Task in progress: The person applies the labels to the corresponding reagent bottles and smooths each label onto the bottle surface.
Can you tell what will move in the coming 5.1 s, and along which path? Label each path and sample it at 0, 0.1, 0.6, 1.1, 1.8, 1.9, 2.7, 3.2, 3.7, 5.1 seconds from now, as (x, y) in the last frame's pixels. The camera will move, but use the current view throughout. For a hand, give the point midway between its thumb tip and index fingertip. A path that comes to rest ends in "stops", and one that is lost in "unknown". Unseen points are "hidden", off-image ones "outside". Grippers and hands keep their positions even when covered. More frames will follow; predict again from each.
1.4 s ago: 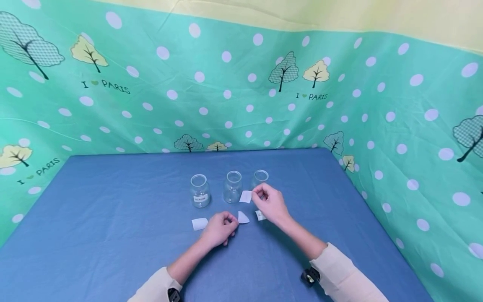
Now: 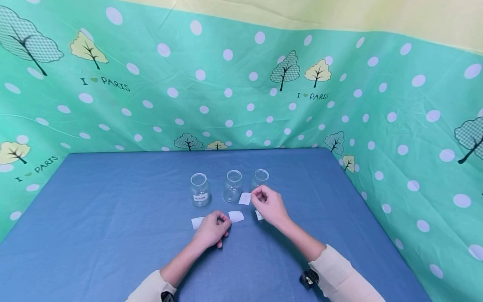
white printed adhesive label: (244, 199) (245, 199) (243, 201) (240, 203) (237, 205) (236, 205) (235, 200) (236, 200) (237, 201) (236, 196)
left hand: (226, 224) (226, 224) (225, 218) (230, 211) (231, 203) (231, 203) (229, 205) (228, 207) (228, 207) (227, 200)
right hand: (249, 197) (249, 197) (247, 199) (244, 201) (238, 204) (238, 205) (234, 209) (239, 206) (239, 199) (239, 197)

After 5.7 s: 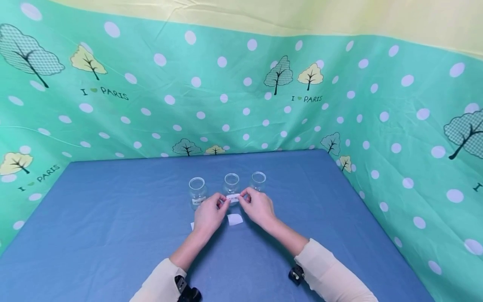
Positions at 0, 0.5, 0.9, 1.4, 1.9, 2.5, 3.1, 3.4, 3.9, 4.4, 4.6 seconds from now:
left hand: (224, 202) (224, 202) (224, 201) (224, 200) (224, 200) (224, 201) (224, 201) (223, 200) (221, 192) stops

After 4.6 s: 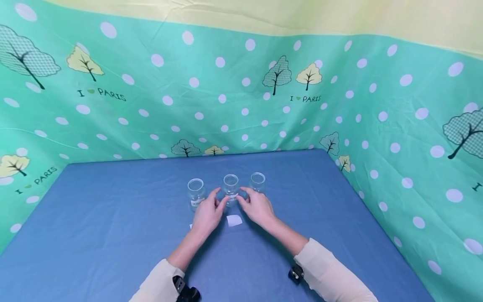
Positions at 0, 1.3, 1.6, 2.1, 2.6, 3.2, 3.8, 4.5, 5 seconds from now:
left hand: (221, 193) (222, 195) (221, 194) (219, 193) (223, 200) (241, 214) (255, 220) (254, 220) (254, 217)
right hand: (235, 193) (234, 194) (234, 194) (235, 198) (250, 202) (261, 210) (263, 216) stops

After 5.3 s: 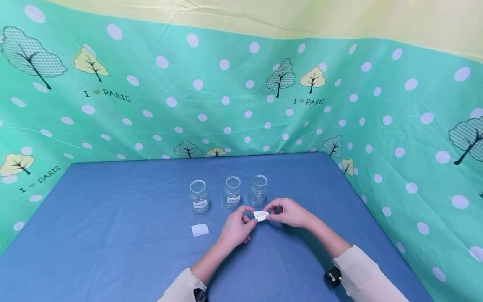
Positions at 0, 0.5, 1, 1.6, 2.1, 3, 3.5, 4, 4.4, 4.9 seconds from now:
white printed adhesive label: (261, 216) (257, 212) (256, 212) (253, 210) (252, 214) (249, 213) (252, 212) (254, 208) (258, 202) (262, 198)
right hand: (262, 217) (259, 214) (257, 215) (254, 210) (250, 215) (247, 214) (250, 212) (257, 206) (261, 202) (268, 197)

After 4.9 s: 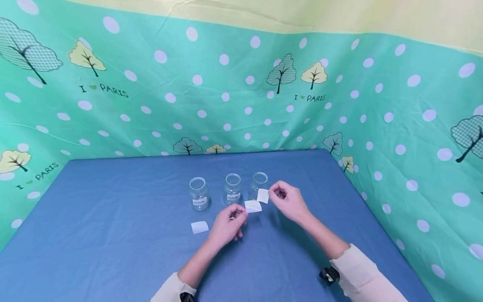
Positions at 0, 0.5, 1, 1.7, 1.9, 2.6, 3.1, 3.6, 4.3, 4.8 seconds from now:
white printed adhesive label: (263, 195) (266, 193) (266, 192) (265, 195) (264, 195) (262, 195) (261, 196) (261, 197) (257, 201) (253, 203)
white label backing paper: (253, 206) (259, 211) (269, 209) (265, 214) (263, 215) stops
left hand: (245, 216) (254, 218) (265, 215) (259, 220) (257, 222) (254, 226) (255, 225) (254, 214) (251, 206) (250, 204)
right hand: (268, 194) (271, 191) (271, 191) (270, 192) (270, 193) (268, 194) (265, 194) (265, 196) (260, 200) (255, 207)

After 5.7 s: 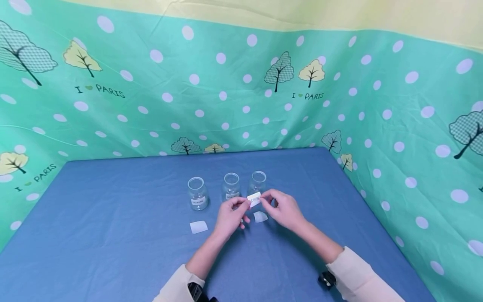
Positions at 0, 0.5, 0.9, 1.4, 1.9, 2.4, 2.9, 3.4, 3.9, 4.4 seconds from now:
left hand: (248, 204) (249, 203) (252, 203) (255, 200) (253, 200) (252, 200) (252, 199) (252, 198) (250, 195) (250, 193)
right hand: (258, 201) (260, 201) (262, 201) (265, 198) (264, 197) (264, 195) (263, 194) (263, 191) stops

